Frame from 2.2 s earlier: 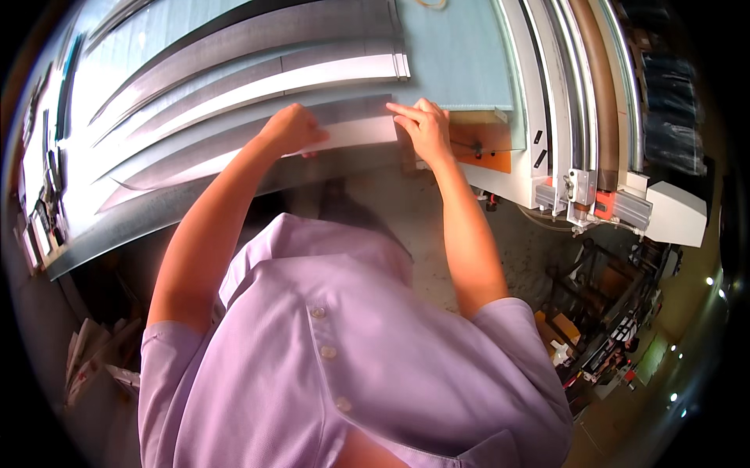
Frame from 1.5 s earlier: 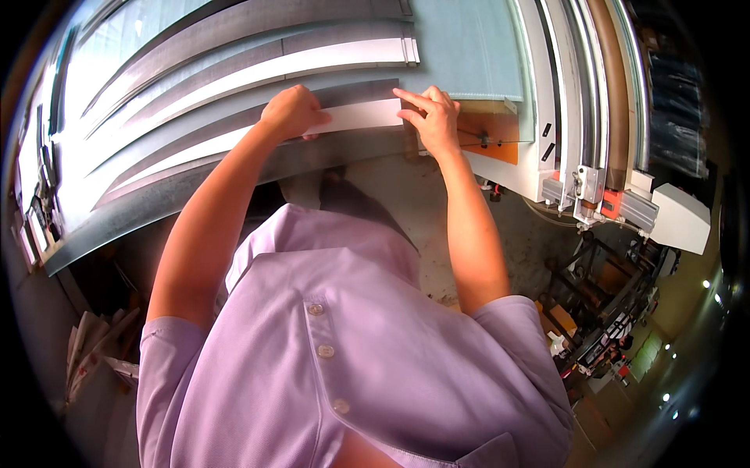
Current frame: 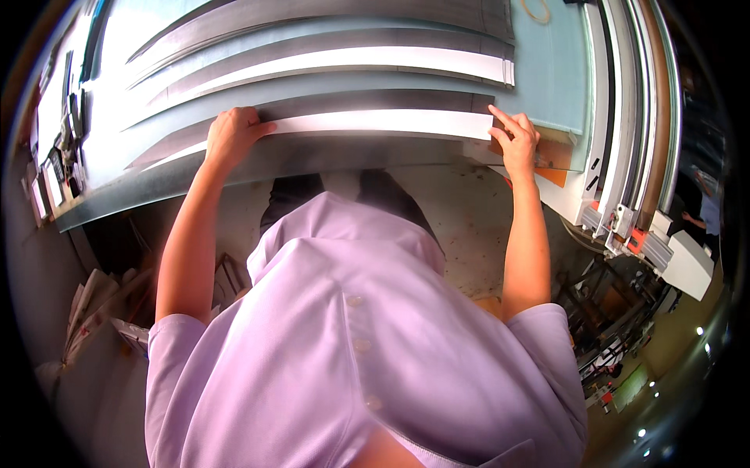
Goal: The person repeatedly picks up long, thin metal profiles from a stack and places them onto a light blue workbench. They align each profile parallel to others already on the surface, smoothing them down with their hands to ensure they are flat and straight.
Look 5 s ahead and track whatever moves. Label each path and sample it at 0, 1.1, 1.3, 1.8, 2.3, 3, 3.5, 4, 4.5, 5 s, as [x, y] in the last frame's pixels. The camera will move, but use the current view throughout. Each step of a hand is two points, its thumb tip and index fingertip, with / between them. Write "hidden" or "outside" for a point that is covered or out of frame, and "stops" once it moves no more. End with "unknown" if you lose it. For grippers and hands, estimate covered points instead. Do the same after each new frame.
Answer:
wide gray tapered strip: [322, 102] [322, 102] [322, 102] [322, 102] [322, 102] [317, 105] [325, 47] stops
narrow white tapered strip: [322, 121] [322, 119] [320, 121] [307, 125] [300, 126] [318, 123] [325, 63] stops
wide gray tapered strip: hidden hidden hidden hidden hidden hidden hidden outside outside [322, 120]
left hand: [272, 126]/[251, 132] [271, 125]/[247, 130] [251, 132]/[226, 139] [184, 154]/[166, 163] [164, 160]/[151, 165] [258, 148]/[250, 104] [262, 88]/[259, 36] [259, 49]/[252, 16] [260, 33]/outside [275, 148]/[286, 118]
right hand: [488, 131]/[491, 107] [458, 146]/[474, 123] [460, 146]/[476, 124] [469, 146]/[478, 122] [478, 141]/[482, 122] [416, 135]/[410, 81] [436, 81]/[428, 31] [448, 30]/[450, 11] [464, 17]/[468, 16] [458, 112]/[465, 113]

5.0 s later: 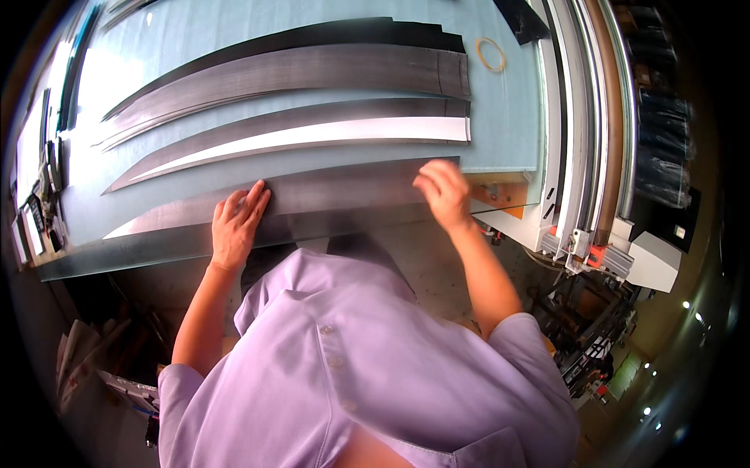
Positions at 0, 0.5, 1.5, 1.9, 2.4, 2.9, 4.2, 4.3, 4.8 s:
wide gray tapered strip: [299, 192] [300, 182] [308, 167] stops
narrow white tapered strip: hidden [288, 40] [291, 154] [297, 190] [306, 181] [308, 181] [308, 173] [307, 173] [317, 185]
left hand: [256, 217]/[265, 190] [269, 208]/[270, 182] [315, 194]/[306, 153] [389, 178]/[370, 184] [393, 172]/[378, 176] [394, 172]/[379, 179] [277, 174]/[257, 186] [278, 174]/[258, 187] [287, 189]/[267, 198]
right hand: [421, 176]/[427, 176] [391, 32]/[392, 24] [411, 152]/[409, 151] [460, 171]/[454, 162] [449, 173]/[448, 161] [450, 173]/[450, 162] [455, 175]/[456, 162] [454, 175]/[456, 161] [411, 187]/[412, 172]

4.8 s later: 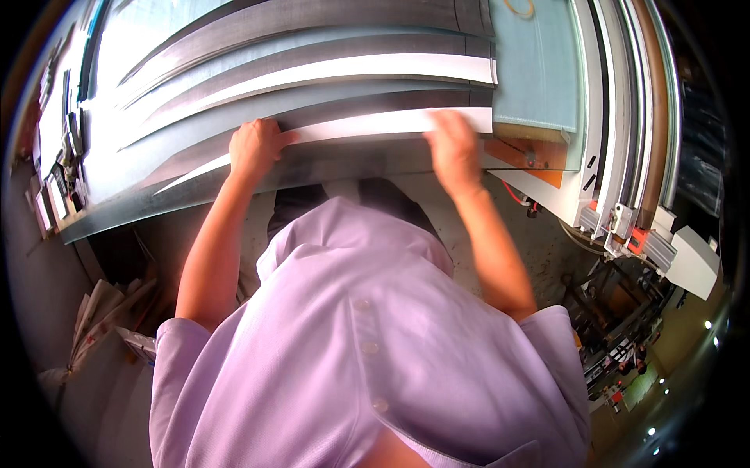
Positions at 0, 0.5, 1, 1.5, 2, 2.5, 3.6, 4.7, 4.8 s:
narrow white tapered strip: [325, 129] [320, 133] [311, 133] [305, 136] [310, 132] [309, 133] [293, 138] [316, 139] [315, 135]
left hand: [294, 134]/[275, 145] [286, 145]/[264, 150] [215, 157]/[202, 166] [217, 155]/[204, 166] [215, 156]/[203, 164] [212, 158]/[199, 165] [161, 181]/[151, 189] [254, 148]/[246, 127] [246, 135]/[240, 126]
right hand: [431, 134]/[430, 116] [453, 130]/[466, 130] [458, 129]/[472, 129] [461, 128]/[475, 131] [459, 129]/[473, 130] [370, 158]/[367, 123] [479, 139]/[479, 117] [398, 128]/[399, 107] [400, 113]/[405, 103]

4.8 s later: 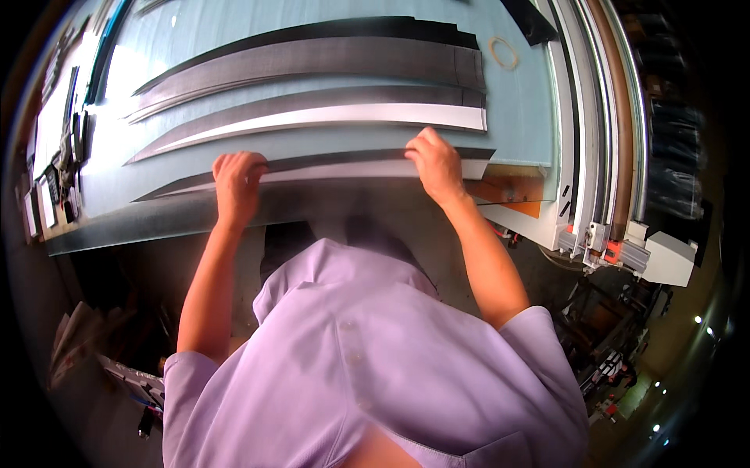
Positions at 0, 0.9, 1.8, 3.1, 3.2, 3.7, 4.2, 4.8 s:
wide gray tapered strip: [328, 159] [316, 97] stops
narrow white tapered strip: [328, 172] [318, 112] stops
wide gray tapered strip: [316, 61] [323, 56] [320, 160] [342, 150] stops
narrow white tapered strip: hidden hidden [315, 35] [314, 168] [312, 162] [322, 151] [322, 152] [329, 156]
left hand: [264, 166]/[259, 157] [280, 91]/[272, 60] [294, 186]/[299, 158] [386, 165]/[363, 171] [405, 156]/[381, 163] [413, 155]/[395, 159] [414, 154]/[396, 159] [372, 157]/[348, 156]
right hand: [406, 155]/[411, 147] [434, 78]/[438, 77] [417, 34]/[416, 25] [472, 161]/[467, 149] [469, 156]/[462, 146] [458, 157]/[458, 148] stops

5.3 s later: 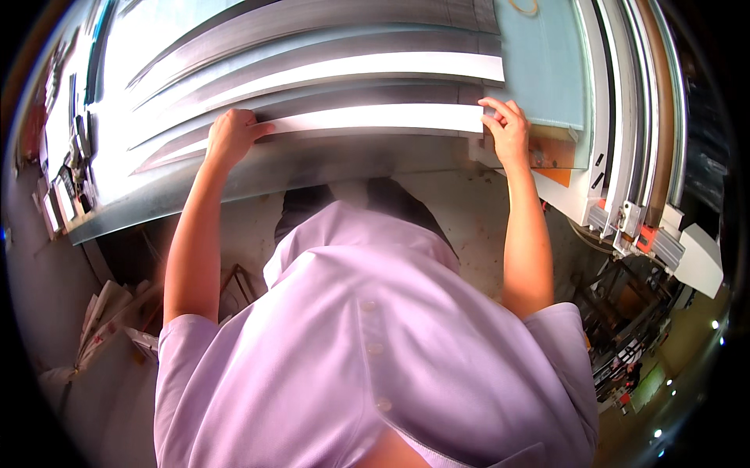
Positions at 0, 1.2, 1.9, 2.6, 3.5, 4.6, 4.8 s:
wide gray tapered strip: [325, 99] [325, 99] [297, 117] stops
narrow white tapered strip: [325, 118] [323, 122] [306, 131] [292, 135] [294, 133] stops
left hand: [271, 127]/[250, 137] [277, 129]/[256, 139] [225, 150]/[212, 160] [211, 156]/[201, 165] [206, 153]/[187, 159] [263, 167]/[242, 141] [229, 172]/[209, 153]
right hand: [481, 119]/[481, 104] [451, 149]/[473, 116] [412, 126]/[433, 126] [418, 124]/[438, 126] [415, 125]/[437, 126] [409, 120]/[431, 121] [411, 121]/[432, 121]

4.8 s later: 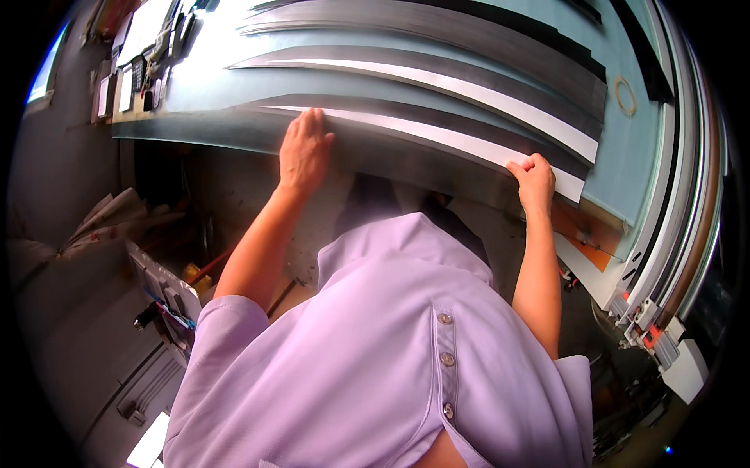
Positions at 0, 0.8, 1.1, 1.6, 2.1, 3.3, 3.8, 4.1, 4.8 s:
wide gray tapered strip: [418, 116] [418, 116] [418, 116] [425, 112] [422, 117] [424, 147] [429, 134] [421, 114] [421, 114]
narrow white tapered strip: [415, 129] [411, 133] [412, 128] [428, 130] [415, 131] [392, 157] [364, 141] [383, 122] [441, 134]
left hand: [330, 137]/[320, 109] [298, 126]/[294, 108] [297, 120]/[284, 98] [280, 116]/[255, 97] [295, 121]/[261, 99] [267, 157]/[274, 162] [271, 126]/[276, 136] [270, 108]/[273, 117] [412, 112]/[429, 111]
right hand: [508, 165]/[525, 173] [511, 166]/[527, 175] [509, 168]/[525, 176] [489, 178]/[512, 163] [496, 170]/[527, 153] [399, 174]/[390, 145] [298, 137]/[300, 123] [398, 62]/[401, 61] [472, 162]/[486, 133]

